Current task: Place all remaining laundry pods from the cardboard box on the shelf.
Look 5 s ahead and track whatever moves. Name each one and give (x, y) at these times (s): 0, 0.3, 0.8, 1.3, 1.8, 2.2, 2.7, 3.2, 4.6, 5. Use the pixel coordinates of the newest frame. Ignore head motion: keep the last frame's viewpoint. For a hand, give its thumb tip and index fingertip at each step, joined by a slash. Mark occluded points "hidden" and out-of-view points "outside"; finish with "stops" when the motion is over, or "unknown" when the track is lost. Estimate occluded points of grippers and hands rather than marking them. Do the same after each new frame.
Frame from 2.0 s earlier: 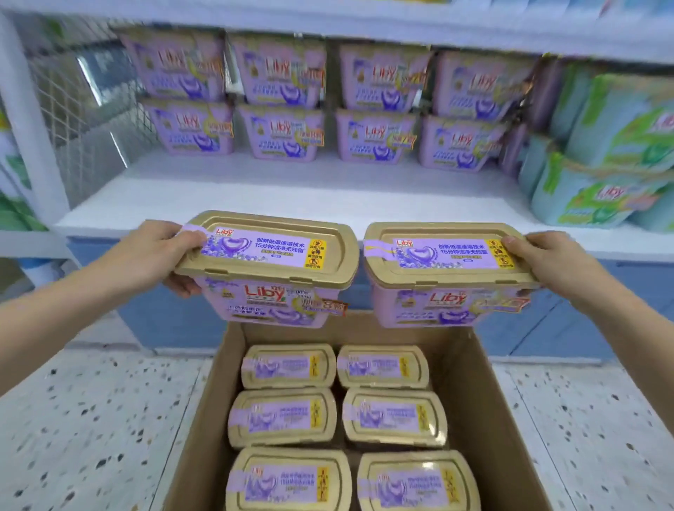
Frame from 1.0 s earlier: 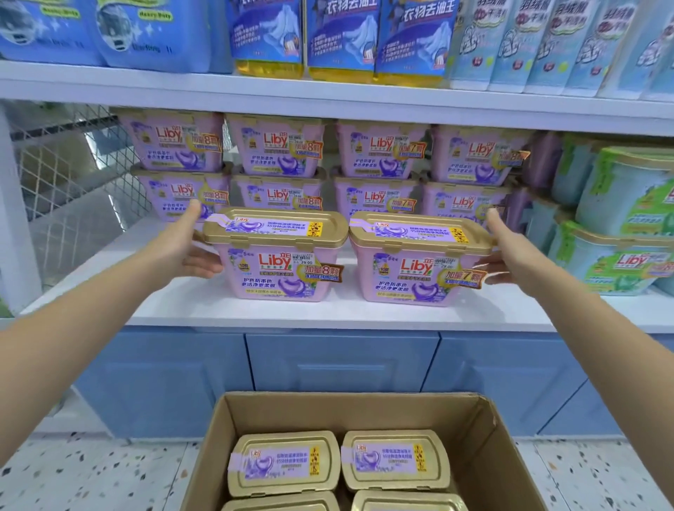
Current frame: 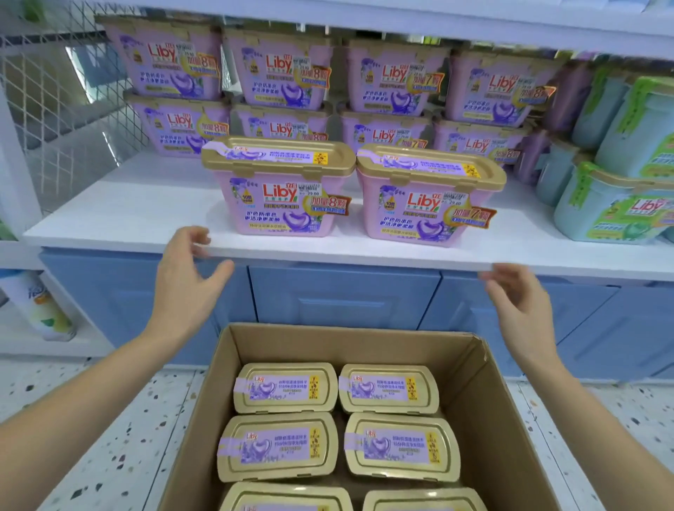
purple laundry pod tub with gold lid: (279, 190) (279, 190) (279, 190) (279, 190) (279, 190) (279, 190) (279, 190) (279, 190) (283, 199) (287, 201)
purple laundry pod tub with gold lid: (278, 447) (278, 447) (285, 445) (287, 443) (293, 439) (278, 363) (234, 35) (282, 66) (275, 90) (281, 98)
purple laundry pod tub with gold lid: (401, 447) (401, 447) (401, 446) (403, 445) (419, 432) (464, 343) (515, 92) (460, 96) (457, 106) (459, 109)
left hand: (235, 264)/(221, 237) (265, 421)/(265, 407) (247, 448)/(231, 449) (245, 436)/(237, 453) (246, 421)/(240, 446) (220, 331)/(202, 363) outside/(135, 44) (208, 47)/(201, 74) (265, 232)/(243, 203) (275, 217)/(253, 203)
right hand: (485, 281)/(484, 267) (444, 403)/(450, 386) (445, 451)/(456, 444) (437, 436)/(436, 451) (464, 411)/(470, 438) (524, 309)/(552, 352) (600, 38)/(605, 82) (527, 62)/(535, 94) (453, 198)/(467, 192) (435, 213)/(449, 203)

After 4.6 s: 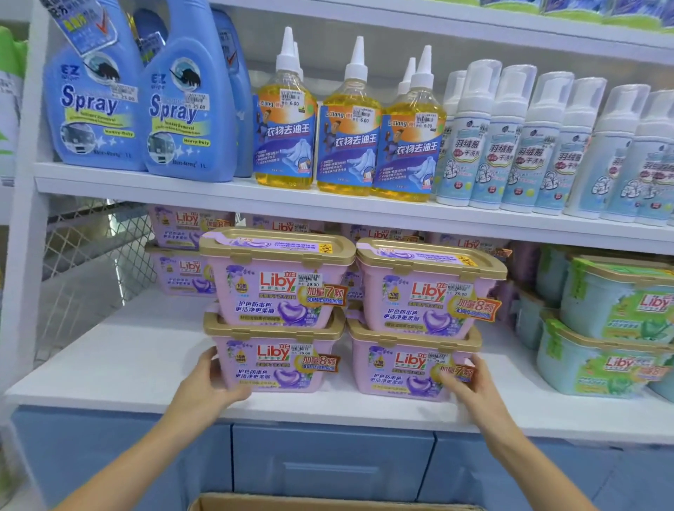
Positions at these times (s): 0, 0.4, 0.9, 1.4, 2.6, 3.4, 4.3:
purple laundry pod tub with gold lid: (275, 355) (278, 352) (341, 328) (368, 310) (375, 293) stops
purple laundry pod tub with gold lid: (412, 362) (415, 361) (457, 339) (472, 322) (479, 309) stops
purple laundry pod tub with gold lid: (276, 278) (281, 277) (350, 264) (378, 256) (385, 257) stops
purple laundry pod tub with gold lid: (429, 288) (431, 287) (478, 277) (491, 268) (494, 272) stops
left hand: (253, 395)/(236, 357) (265, 372)/(245, 354) (333, 339)/(312, 328) (359, 321)/(336, 313) (334, 365)/(305, 330) outside outside
right hand: (435, 365)/(449, 349) (420, 378)/(434, 356) (465, 353)/(475, 338) (479, 332)/(491, 321) (486, 382)/(505, 356) outside outside

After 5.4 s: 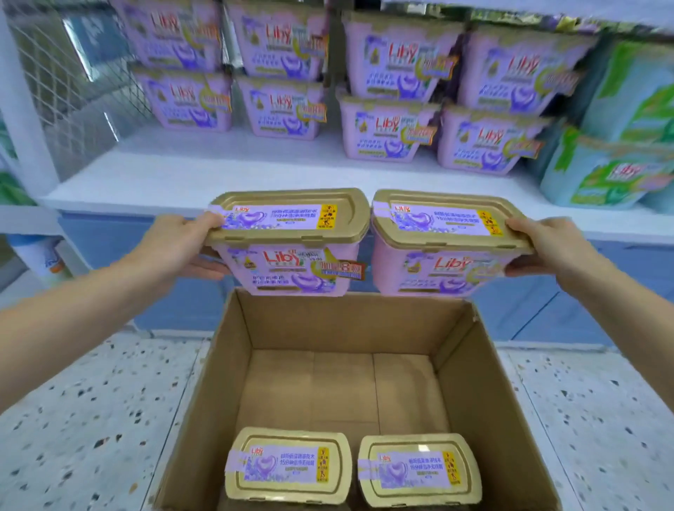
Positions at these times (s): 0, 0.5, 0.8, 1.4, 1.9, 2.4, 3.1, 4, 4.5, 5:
purple laundry pod tub with gold lid: (288, 241) (280, 156) (287, 163) (288, 158) (287, 168) stops
purple laundry pod tub with gold lid: (447, 243) (430, 162) (425, 169) (419, 167) (419, 178) stops
purple laundry pod tub with gold lid: (289, 467) (289, 467) (289, 467) (289, 467) (289, 467) (289, 467) (288, 465) (292, 446) (288, 351) (271, 145)
purple laundry pod tub with gold lid: (418, 471) (418, 471) (418, 471) (418, 471) (418, 471) (418, 471) (417, 471) (416, 453) (444, 355) (488, 161)
left hand: (223, 219)/(229, 239) (219, 122)/(221, 145) (234, 124)/(233, 147) (232, 117)/(235, 146) (226, 136)/(226, 162) (270, 393)/(266, 389) (246, 465)/(237, 446) (256, 417)/(248, 430) (236, 316)/(232, 342) (193, 103)/(193, 130)
right hand: (505, 220)/(507, 241) (486, 131)/(485, 149) (479, 139)/(486, 157) (473, 136)/(474, 159) (493, 153)/(486, 175) (463, 373)/(459, 359) (444, 458)/(463, 455) (452, 420)/(470, 443) (493, 320)/(509, 352) (557, 120)/(557, 151)

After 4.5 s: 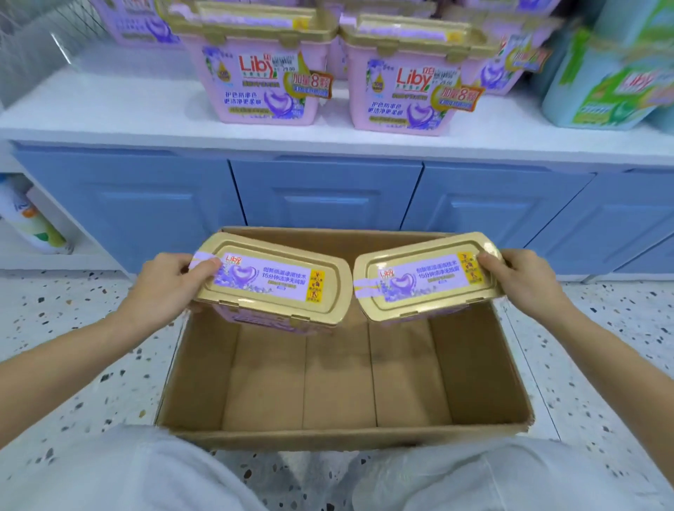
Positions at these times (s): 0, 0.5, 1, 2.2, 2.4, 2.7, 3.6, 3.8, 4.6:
purple laundry pod tub with gold lid: (258, 65) (258, 65) (258, 65) (261, 87) (265, 91) (262, 87) (120, 59) (117, 55) (130, 45)
purple laundry pod tub with gold lid: (414, 76) (414, 76) (414, 76) (413, 96) (415, 93) (410, 92) (255, 61) (252, 53) (259, 46)
purple laundry pod tub with gold lid: (273, 281) (224, 16) outside outside outside outside outside outside outside
purple laundry pod tub with gold lid: (429, 279) (492, 35) outside outside outside outside outside outside outside
left hand: (218, 249)/(216, 275) outside/(135, 21) outside (260, 106)/(226, 93) (257, 104)/(222, 103) (243, 100)/(209, 104) (108, 74)/(73, 68) (107, 70)/(78, 60) (122, 60)/(92, 53)
right hand: (480, 246)/(494, 276) (568, 3)/(564, 44) outside (426, 120)/(441, 109) (416, 122)/(433, 123) (409, 121)/(430, 130) (259, 81)/(284, 78) (256, 76)/(284, 80) (268, 67)/(290, 68)

